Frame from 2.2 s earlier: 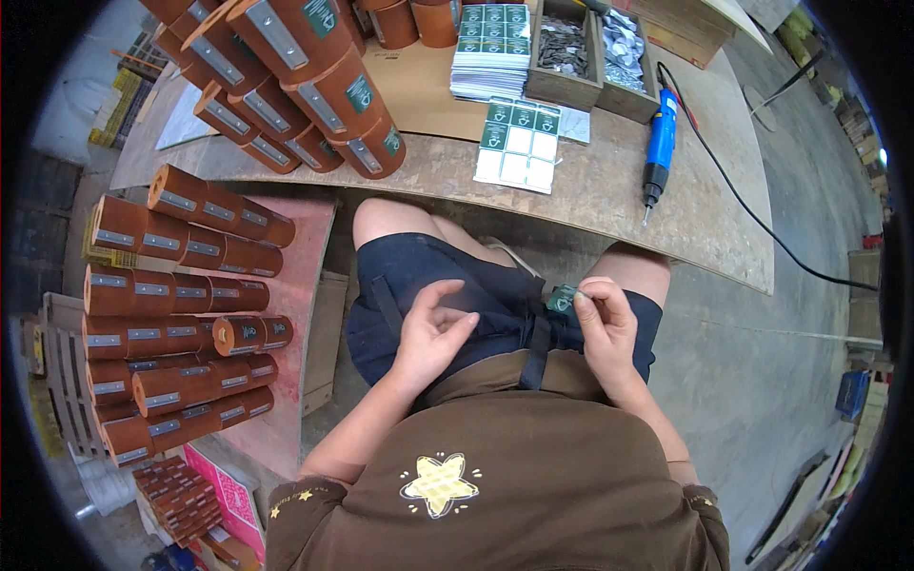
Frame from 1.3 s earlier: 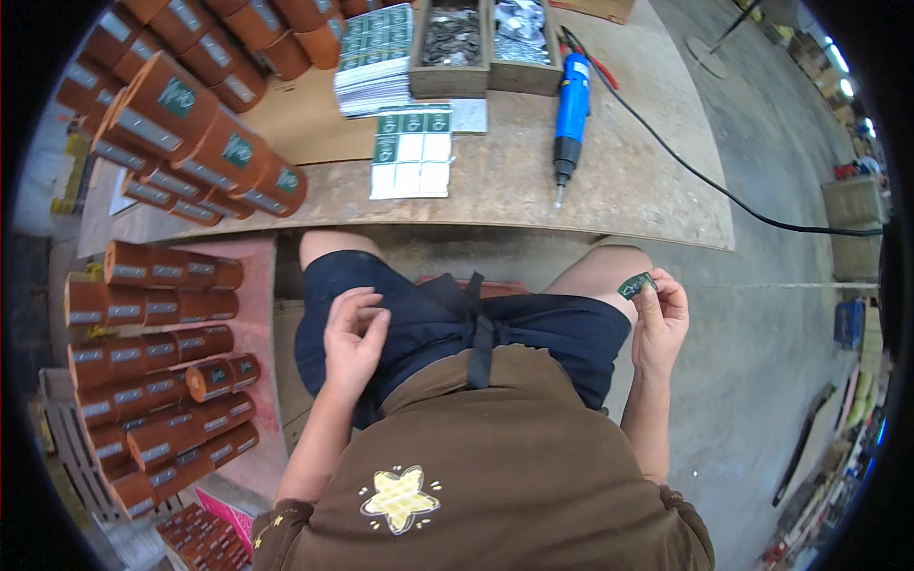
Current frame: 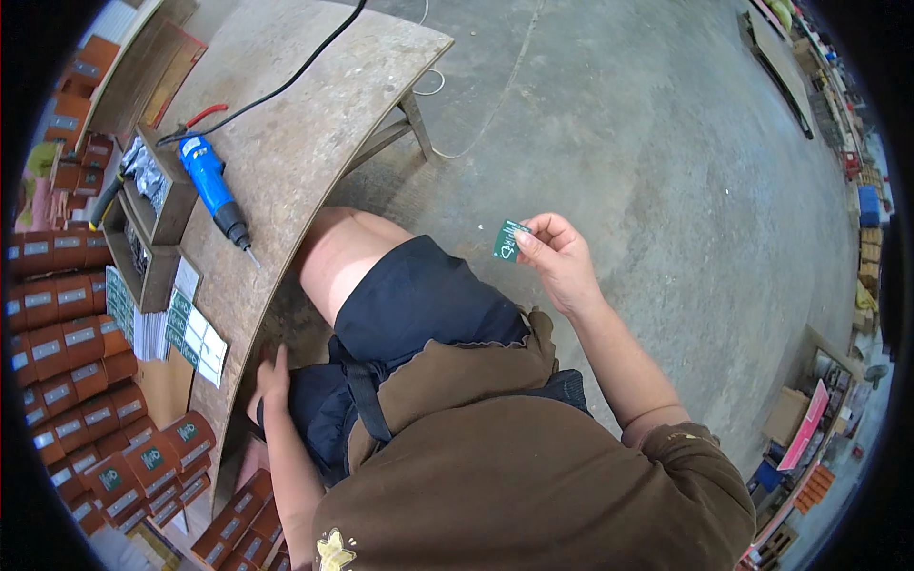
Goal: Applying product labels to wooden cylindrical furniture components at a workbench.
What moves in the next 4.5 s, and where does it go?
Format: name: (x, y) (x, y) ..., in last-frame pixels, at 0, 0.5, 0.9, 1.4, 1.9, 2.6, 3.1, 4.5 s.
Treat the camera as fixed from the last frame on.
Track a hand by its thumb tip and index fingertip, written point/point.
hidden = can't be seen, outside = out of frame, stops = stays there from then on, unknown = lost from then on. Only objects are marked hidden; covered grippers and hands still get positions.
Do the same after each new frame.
green product label: (510, 240) (563, 241) (543, 233) (539, 235) (576, 229) (544, 205) (514, 184) (481, 195)
red stool with woven cushion: (461, 269) (461, 269) (461, 269) (461, 269) (372, 317) stops
left hand: (279, 345)/(272, 346) (299, 244)/(309, 250) (311, 246)/(315, 247) (382, 329)/(375, 311) (377, 360)/(355, 335) (373, 356)/(357, 335) (374, 352)/(359, 335) (354, 347)/(344, 337)
right hand: (520, 234)/(526, 233) (572, 236)/(575, 235) (554, 230)/(560, 228) (546, 232)/(552, 230) (588, 225)/(590, 223) unknown

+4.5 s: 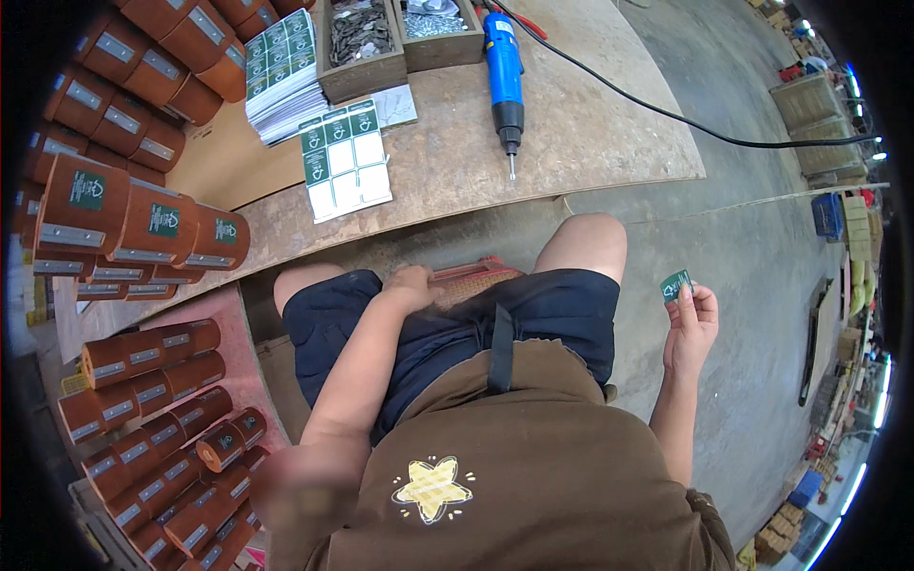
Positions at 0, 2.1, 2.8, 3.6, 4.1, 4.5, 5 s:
green product label: (676, 284) (538, 205) (332, 298) (363, 323) (370, 320) (377, 333) (356, 342)
brown wooden cylinder with metal strips: (104, 363) (100, 368) (297, 326) (357, 327) (358, 326) (360, 338) (335, 342)
left hand: (438, 294)/(429, 279) (99, 338)/(115, 377) (273, 335)/(300, 282) (343, 332)/(338, 277) (366, 334)/(339, 279) (371, 344)/(346, 282) (323, 328)/(326, 282)
right hand: (689, 287)/(690, 289) (554, 199)/(561, 199) (339, 278)/(343, 269) (361, 313)/(374, 302) (363, 317)/(376, 306) (360, 307)/(378, 240) (364, 368)/(352, 245)

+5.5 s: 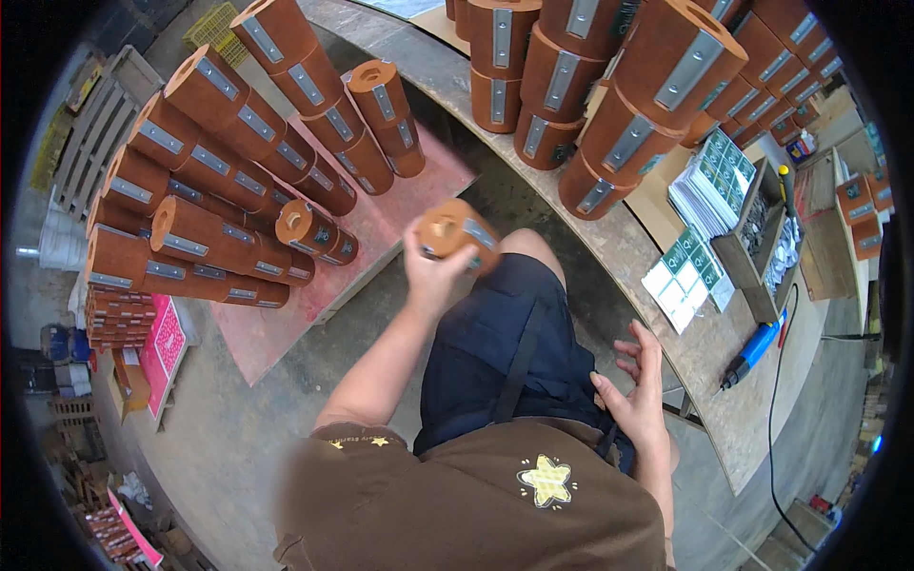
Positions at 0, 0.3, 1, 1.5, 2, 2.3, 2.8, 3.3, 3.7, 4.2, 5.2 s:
green product label: (674, 260) (674, 260) (674, 260) (674, 260) (706, 331) (712, 346) (707, 342) (684, 332) (665, 325) (636, 320) (642, 335)
green product label: (687, 243) (687, 243) (687, 243) (687, 243) (721, 305) (718, 297) (712, 283) (707, 270) stops
brown wooden cylinder with metal strips: (458, 237) (372, 224) (367, 217) stops
white label backing sheet: (684, 278) (684, 278) (684, 278) (684, 278) (696, 338) (691, 339) (688, 343) (691, 301) stops
left hand: (470, 250)/(432, 219) (388, 216)/(350, 224) (457, 222)/(455, 219) (654, 277)/(649, 233) (676, 328)/(679, 321) (688, 341)/(692, 336) (689, 335)/(691, 331) (680, 304)/(674, 285) (657, 323)/(656, 323) (637, 322)/(633, 321) (395, 93)/(375, 76)
right hand: (595, 380)/(637, 321) (603, 382)/(628, 342) (628, 374)/(638, 355) (668, 347)/(678, 340) (689, 342)/(702, 333) (697, 357)/(710, 348) (715, 354)/(726, 350) (725, 346)/(734, 338) (663, 346)/(680, 325) (646, 319)/(649, 316) (661, 332)/(665, 333)

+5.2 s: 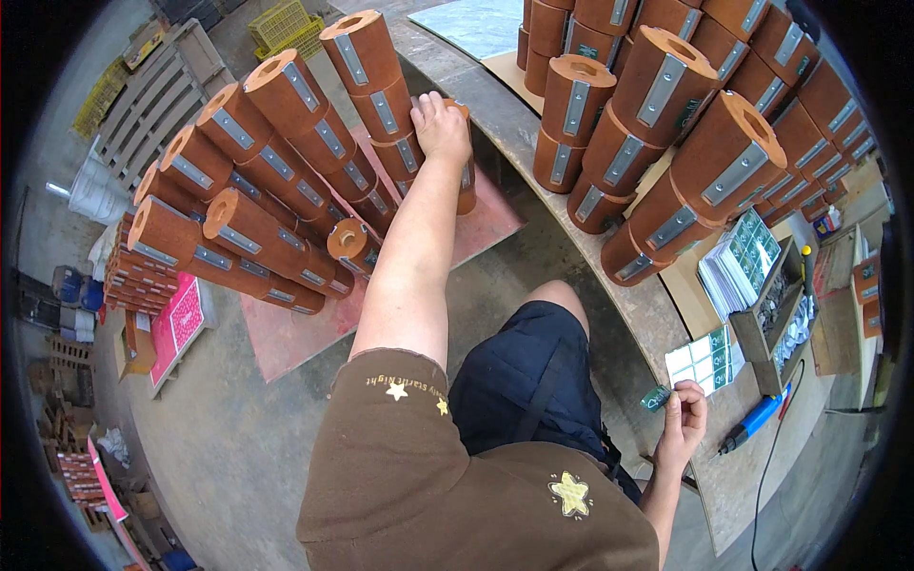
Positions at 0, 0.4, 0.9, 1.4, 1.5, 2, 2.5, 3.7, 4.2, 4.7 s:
green product label: (656, 398) (667, 410) (652, 447) (635, 451) (638, 445) (626, 433) (625, 427) (594, 441) (607, 403) (597, 418)
brown wooden cylinder with metal strips: (453, 120) (471, 132) (588, 433) (605, 443) (608, 438) (631, 430) (632, 429) (603, 438) (620, 411) (606, 417)
left hand: (462, 134)/(445, 114) (478, 145)/(456, 121) (577, 409)/(604, 367) (605, 402)/(624, 418) (610, 407)/(621, 397) (626, 430)/(628, 372) (623, 438)/(631, 367) (600, 427)/(608, 359) (603, 419)/(592, 334) (610, 404)/(605, 348)
right hand: (673, 397)/(676, 398) (683, 410)/(685, 412) (670, 440)/(671, 438) (656, 448)/(657, 444) (662, 443)/(662, 439) (648, 430)/(646, 430) (649, 424)/(647, 424) (622, 419)/(642, 381) (634, 405)/(639, 365) (580, 422)/(637, 371)

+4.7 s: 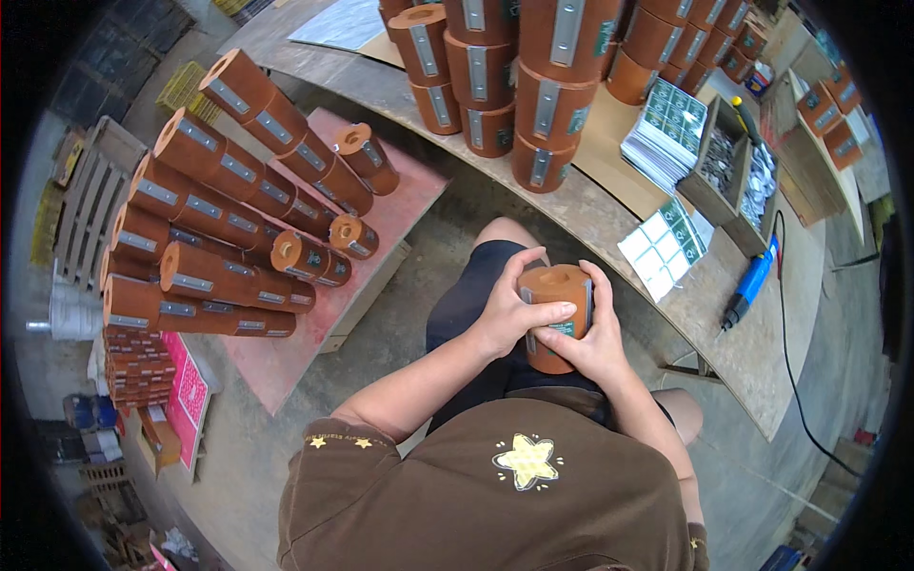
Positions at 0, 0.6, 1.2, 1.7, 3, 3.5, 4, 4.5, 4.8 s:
green product label: (563, 328) (419, 250) hidden hidden hidden hidden hidden hidden hidden
green product label: (670, 214) (670, 214) (670, 214) (670, 214) (682, 248) (681, 244) (672, 254) (645, 253) (629, 253)
brown wooden cylinder with metal strips: (556, 317) (399, 230) (328, 218) stops
white label backing sheet: (661, 248) (661, 248) (661, 248) (661, 248) (658, 284) (659, 286) (662, 276) (652, 255) (649, 250)
left hand: (564, 306)/(544, 256) (408, 241)/(374, 204) (335, 209)/(297, 208) (415, 198)/(400, 183) (660, 261)/(662, 259) (668, 266)/(673, 261) (664, 253)/(665, 253) (648, 229)/(637, 224) (628, 261)/(625, 266)
right hand: (542, 336)/(585, 265) (591, 305)/(595, 281) (613, 306)/(619, 283) (663, 288)/(663, 277) (672, 273)/(684, 260) (681, 280)/(688, 263) (696, 262)/(703, 252) (700, 265)/(706, 254) (636, 287)/(642, 270)

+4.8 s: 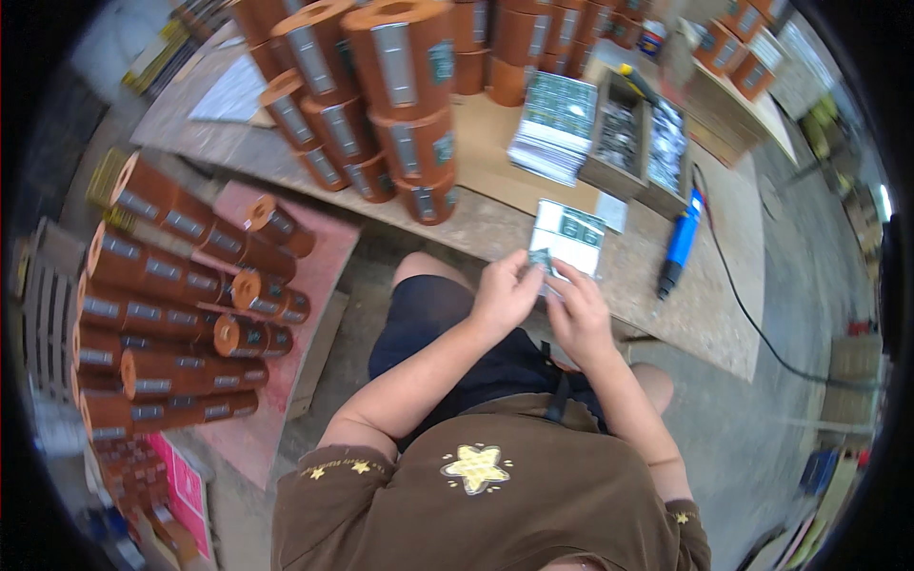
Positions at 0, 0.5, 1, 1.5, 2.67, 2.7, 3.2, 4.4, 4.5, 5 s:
green product label: (540, 261) (529, 283) (517, 320) (511, 315) (516, 353) (515, 353) (513, 352) (513, 356) (513, 355) (503, 363)
brown wooden cylinder with metal strips: (271, 220) (271, 220) (274, 214) (297, 222) (504, 351) stops
left hand: (542, 268)/(542, 273) (456, 274)/(453, 257) (287, 214)/(272, 204) (292, 240)/(279, 224) (478, 320)/(484, 304) (480, 324)/(484, 304) (511, 361)/(481, 305) (513, 364)/(481, 304) (513, 364)/(481, 304) (493, 338)/(485, 303)
right hand: (556, 292)/(556, 274) (536, 281)/(538, 278) (529, 314)/(535, 299) (522, 310)/(529, 306) (522, 346)/(528, 348) (522, 346)/(528, 349) (519, 346)/(527, 348) (517, 352)/(529, 353) (516, 354)/(531, 351) (510, 356)/(535, 300)

